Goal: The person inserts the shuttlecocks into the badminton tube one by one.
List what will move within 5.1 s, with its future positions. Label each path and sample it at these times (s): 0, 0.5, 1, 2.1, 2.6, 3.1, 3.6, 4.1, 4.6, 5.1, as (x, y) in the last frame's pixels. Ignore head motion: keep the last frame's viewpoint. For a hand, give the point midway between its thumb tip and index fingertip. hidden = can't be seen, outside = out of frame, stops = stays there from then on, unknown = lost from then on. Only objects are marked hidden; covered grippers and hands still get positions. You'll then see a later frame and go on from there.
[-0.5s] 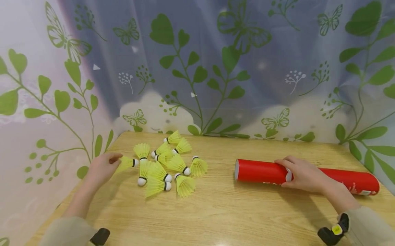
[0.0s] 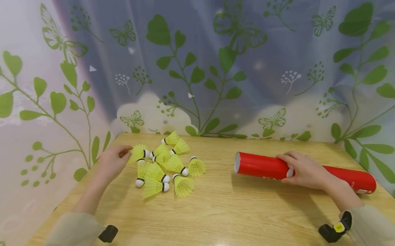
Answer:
red badminton tube: (305, 174) (296, 168) (292, 168) stops
yellow shuttlecock: (138, 154) (162, 149) (183, 150) (215, 150) (222, 153) (225, 154) stops
left hand: (135, 149) (158, 145) (179, 147) (209, 147) (218, 150) (224, 151) (227, 151) (227, 152) (227, 154) (226, 155)
right hand: (275, 167) (269, 161) (267, 160) (264, 160) stops

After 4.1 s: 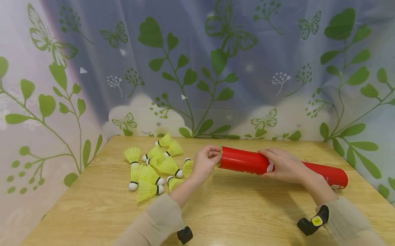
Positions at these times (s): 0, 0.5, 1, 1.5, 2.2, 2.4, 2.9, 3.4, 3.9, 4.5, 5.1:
yellow shuttlecock: (188, 167) (188, 167) (188, 167) (188, 167) (188, 167) (193, 169) (194, 168) (193, 166) (200, 156) (215, 155) (217, 157)
left hand: (221, 152) (222, 154) (220, 156) (201, 152) (191, 158) (191, 160) (190, 160) (188, 158) (192, 149) (206, 150) (210, 151)

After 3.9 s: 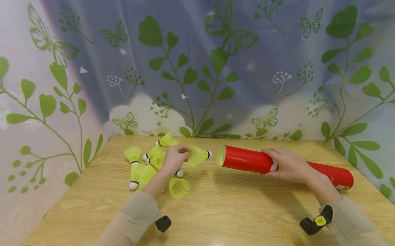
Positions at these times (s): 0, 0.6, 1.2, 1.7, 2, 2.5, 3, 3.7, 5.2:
yellow shuttlecock: (199, 156) (213, 155) (216, 157) (219, 157) (219, 158) (222, 157) (223, 156) hidden hidden
left hand: (192, 149) (206, 149) (210, 151) (215, 155) (217, 156) (220, 155) (221, 153) (208, 150) (167, 154)

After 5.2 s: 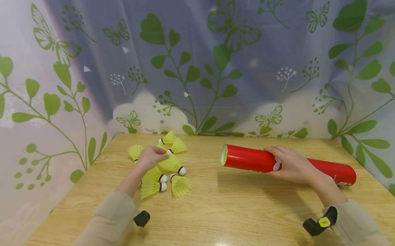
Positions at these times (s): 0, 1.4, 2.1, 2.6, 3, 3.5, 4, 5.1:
yellow shuttlecock: (173, 165) (180, 154) (199, 154) (211, 154) (218, 155) (222, 154) (224, 153) (227, 152)
left hand: (169, 152) (174, 148) (191, 148) (202, 149) (210, 152) (217, 151) (223, 153) (224, 152)

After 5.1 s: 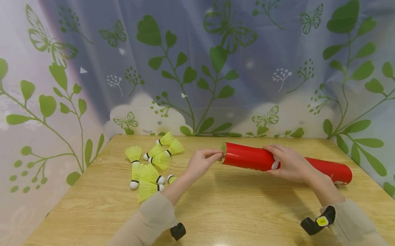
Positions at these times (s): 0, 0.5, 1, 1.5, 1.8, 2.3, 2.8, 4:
yellow shuttlecock: (172, 180) (172, 180) (172, 180) (172, 180) (172, 180) (175, 186) (176, 182) (199, 162)
left hand: (222, 152) (204, 150) (190, 158) (183, 170) (182, 174) (178, 174) (177, 169) (193, 151)

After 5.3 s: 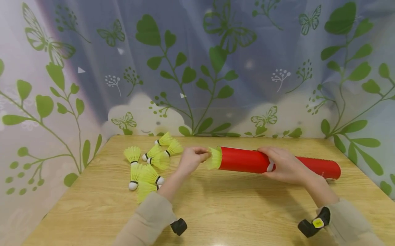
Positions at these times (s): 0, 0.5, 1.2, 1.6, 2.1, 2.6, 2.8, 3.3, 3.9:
left hand: (210, 152) (213, 155) (216, 156) (219, 156) (219, 154) (208, 153) (200, 154) (172, 156) (146, 171)

